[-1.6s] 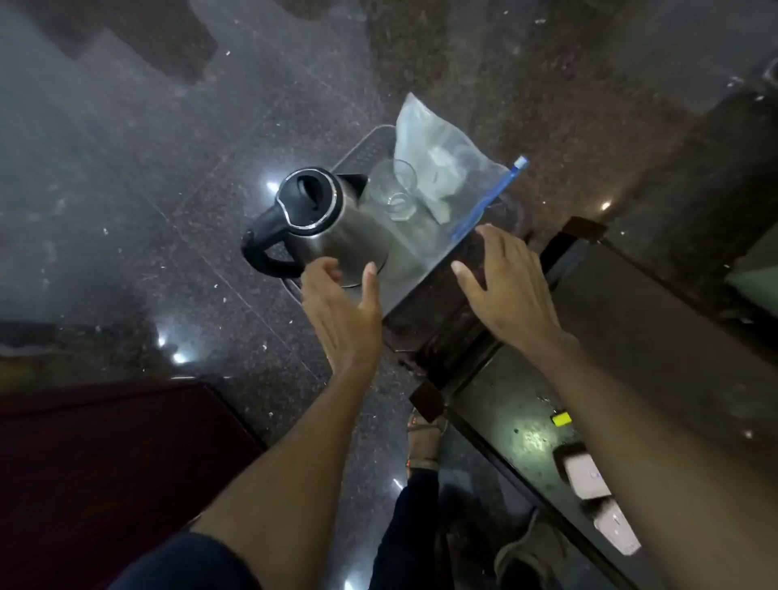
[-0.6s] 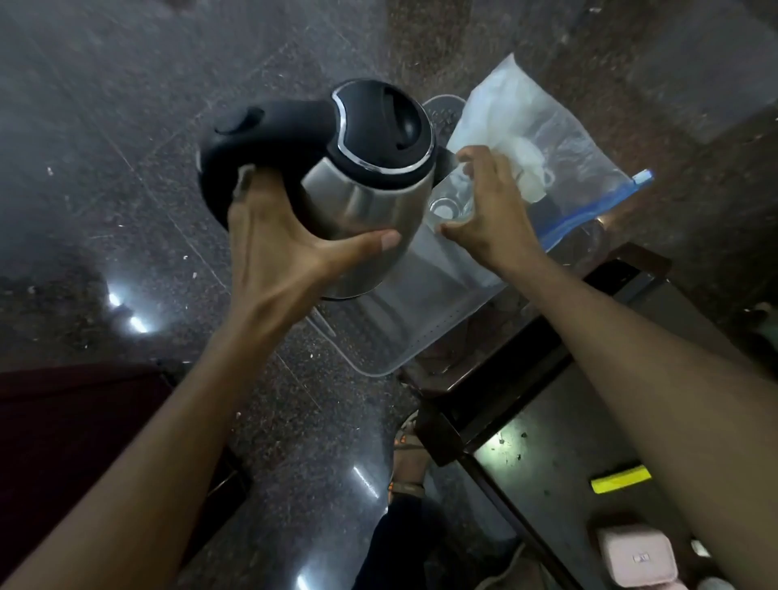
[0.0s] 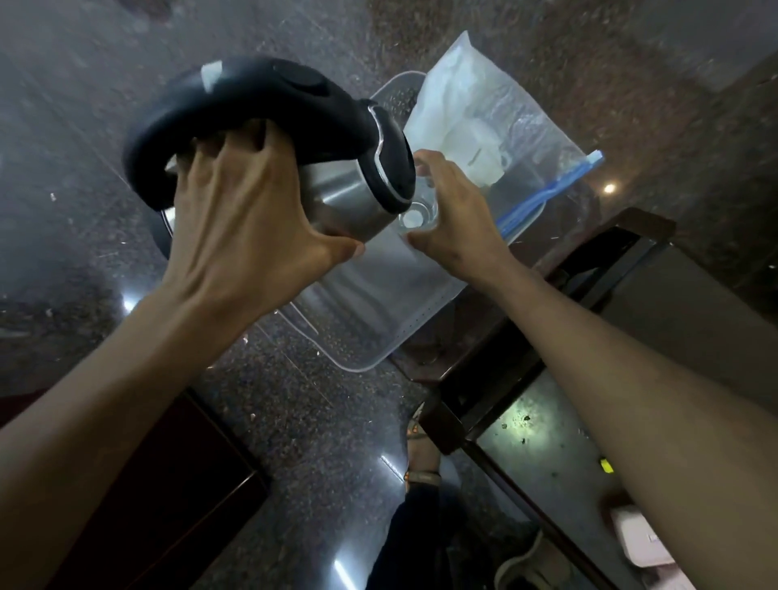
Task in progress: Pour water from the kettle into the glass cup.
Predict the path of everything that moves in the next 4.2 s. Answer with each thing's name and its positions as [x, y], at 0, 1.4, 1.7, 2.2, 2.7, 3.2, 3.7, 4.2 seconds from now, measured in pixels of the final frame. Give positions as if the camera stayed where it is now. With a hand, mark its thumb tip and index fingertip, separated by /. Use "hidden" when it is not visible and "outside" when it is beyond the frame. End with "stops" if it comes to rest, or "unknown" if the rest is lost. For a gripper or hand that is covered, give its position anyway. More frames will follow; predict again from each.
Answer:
steel kettle with black handle: [292, 176] [271, 153] [268, 150] [273, 153] [271, 157] [275, 162] [276, 168] [310, 137]
clear drinking glass: [417, 202] [415, 201] [416, 201] [416, 202] [418, 201] [418, 200] [418, 200] [440, 186]
left hand: [364, 237]/[289, 114] [333, 214]/[300, 77] [330, 211]/[296, 78] [333, 213]/[297, 75] [331, 220]/[293, 83] [332, 226]/[294, 94] [340, 234]/[299, 101] [350, 199]/[267, 128]
right hand: [408, 236]/[415, 164] [408, 240]/[420, 162] [407, 240]/[420, 163] [407, 239]/[418, 165] [407, 240]/[417, 165] [406, 240]/[415, 164] [409, 239]/[418, 166] [425, 230]/[447, 151]

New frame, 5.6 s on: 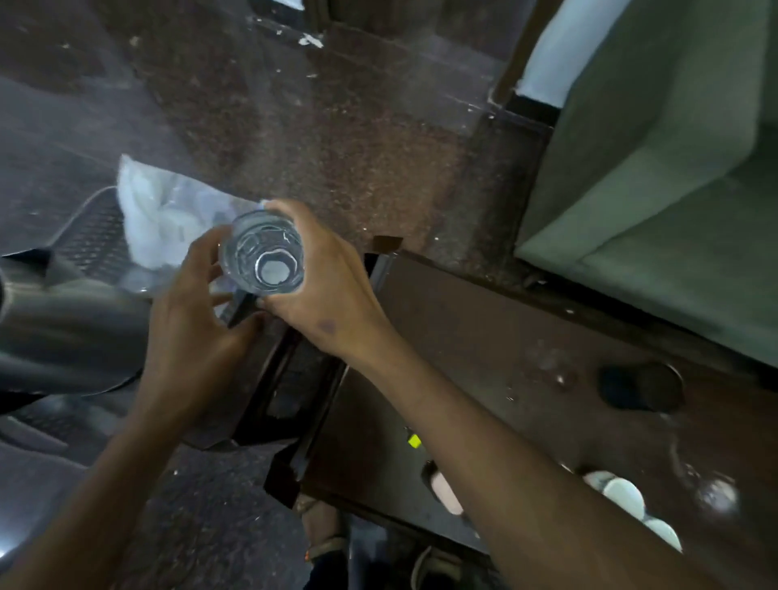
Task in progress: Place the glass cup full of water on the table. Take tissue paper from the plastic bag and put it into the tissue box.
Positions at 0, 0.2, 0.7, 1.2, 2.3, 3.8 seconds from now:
clear drinking glass: [264, 253] [385, 283] [571, 357] [583, 366] hidden hidden
clear plastic bag with blue zipper: [176, 217] [176, 217] [176, 217] [176, 217] [176, 217] [404, 283]
left hand: [283, 301]/[249, 228] [390, 326]/[381, 265] [558, 386]/[561, 341] [569, 387]/[574, 349] [297, 222]/[265, 167] [386, 267]/[360, 209]
right hand: [260, 291]/[275, 206] [384, 319]/[407, 240] [558, 381]/[581, 338] [567, 391]/[596, 349] [383, 226]/[415, 170] [428, 264]/[426, 263]

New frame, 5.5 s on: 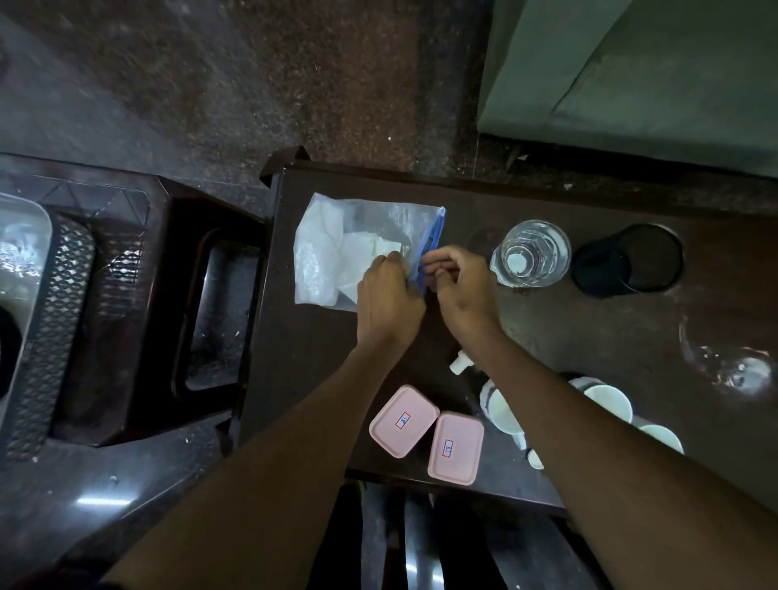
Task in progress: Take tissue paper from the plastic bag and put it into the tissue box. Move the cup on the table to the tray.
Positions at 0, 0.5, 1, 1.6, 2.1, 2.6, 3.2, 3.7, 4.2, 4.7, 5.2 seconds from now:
white tissue paper: [362, 255] [368, 254] [374, 253] [409, 249] [713, 194] [704, 249] [660, 258] stops
white mug: [502, 408] [502, 408] [502, 408] [502, 408] [502, 408] [502, 408] [502, 408] [502, 408] [520, 403] [530, 379] [530, 374]
white mug: [605, 401] [605, 401] [605, 401] [605, 401] [605, 401] [605, 401] [605, 401] [605, 401] [605, 401] [585, 405] [579, 390]
left hand: [408, 291]/[406, 284] [399, 260]/[401, 263] [330, 270]/[321, 234] [314, 268]/[300, 245] [343, 243]/[318, 215] [673, 300]/[694, 262] [577, 318]/[598, 278] [488, 440]/[506, 372] [502, 426]/[508, 377] [507, 405]/[530, 343] [510, 405]/[526, 347]
right hand: [447, 277]/[426, 263] [424, 267]/[421, 277] [382, 263]/[403, 275] [422, 246]/[427, 230] [768, 182]/outside [723, 255]/[725, 270] [749, 306]/[769, 289] [554, 452]/[555, 387] [578, 440]/[606, 379] [587, 432]/[603, 381] [576, 424]/[593, 361]

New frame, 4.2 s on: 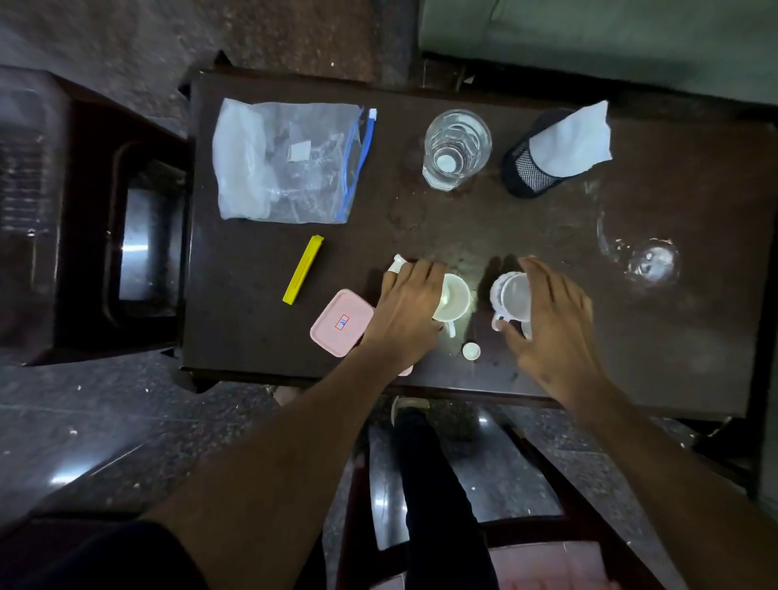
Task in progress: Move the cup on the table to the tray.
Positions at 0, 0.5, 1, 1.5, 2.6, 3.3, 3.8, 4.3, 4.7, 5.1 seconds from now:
white mug: [451, 298] [459, 275] [460, 272] [455, 262] outside outside outside stops
white mug: [512, 297] [510, 295] [505, 282] [503, 274] outside outside outside stops
left hand: [435, 321]/[439, 275] [439, 301]/[458, 240] [443, 302]/[456, 246] [435, 291]/[451, 235] outside outside outside outside [456, 209]/[473, 143] [531, 342]/[569, 280]
right hand: [502, 325]/[525, 266] [512, 320]/[526, 271] [503, 314]/[516, 253] [495, 307]/[508, 256] outside outside outside [258, 180]/[252, 102] [630, 277]/[648, 230] [606, 372]/[631, 322]

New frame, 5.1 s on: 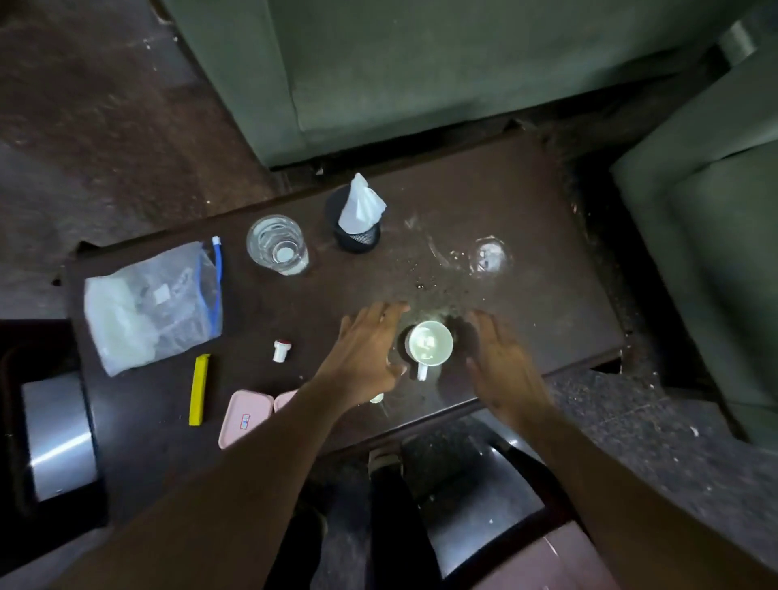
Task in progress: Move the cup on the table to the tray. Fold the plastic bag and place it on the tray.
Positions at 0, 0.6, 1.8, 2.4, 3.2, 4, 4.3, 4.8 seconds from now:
white mug: [429, 343] [429, 343] outside outside outside hidden hidden hidden
left hand: [403, 367]/[408, 304] [412, 367]/[422, 318] outside outside outside [254, 413]/[243, 367] [259, 441]/[237, 387] [130, 329]/[110, 295]
right hand: [475, 363]/[473, 314] [422, 365]/[432, 328] outside outside [51, 384]/[48, 330] [360, 391]/[356, 346] [351, 419]/[351, 373] [188, 344]/[179, 314]

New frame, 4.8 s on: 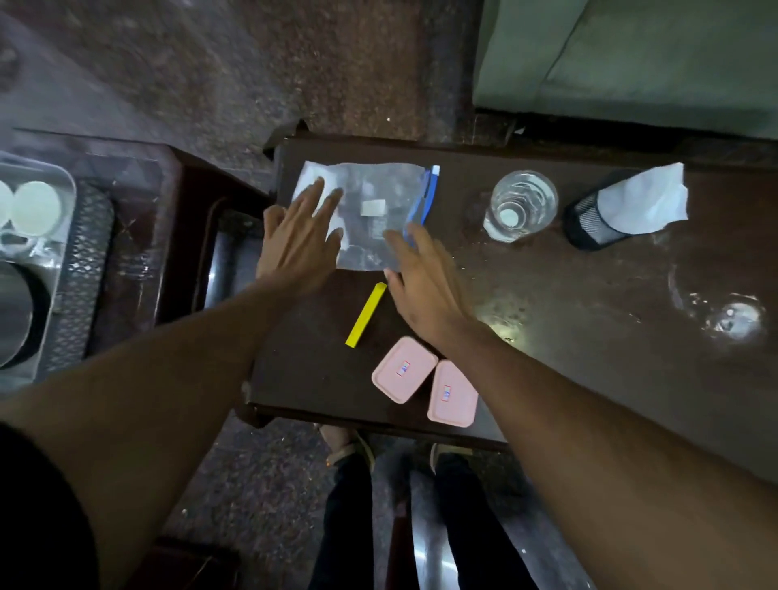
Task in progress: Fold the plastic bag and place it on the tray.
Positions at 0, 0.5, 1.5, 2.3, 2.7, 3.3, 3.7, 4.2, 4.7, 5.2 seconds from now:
clear plastic bag with blue zipper: [365, 214] [315, 225] [319, 222] [330, 219] [325, 218] [329, 217] [329, 212] [331, 219] [328, 220] [343, 207]
left hand: [340, 229]/[334, 186] [317, 298]/[302, 273] [282, 237]/[250, 221] [286, 239]/[254, 222] [286, 238]/[253, 223] [286, 239]/[254, 223] [288, 238]/[252, 222] [287, 239]/[253, 221] [307, 254]/[259, 236] [326, 225]/[291, 193]
right hand: [392, 270]/[393, 236] [386, 223]/[357, 191] [314, 209]/[295, 174] [404, 187]/[381, 179] [373, 201]/[374, 194] [386, 189]/[385, 190] [302, 233]/[284, 201] [339, 149]/[336, 112] [341, 174]/[339, 164] [331, 152]/[321, 142]

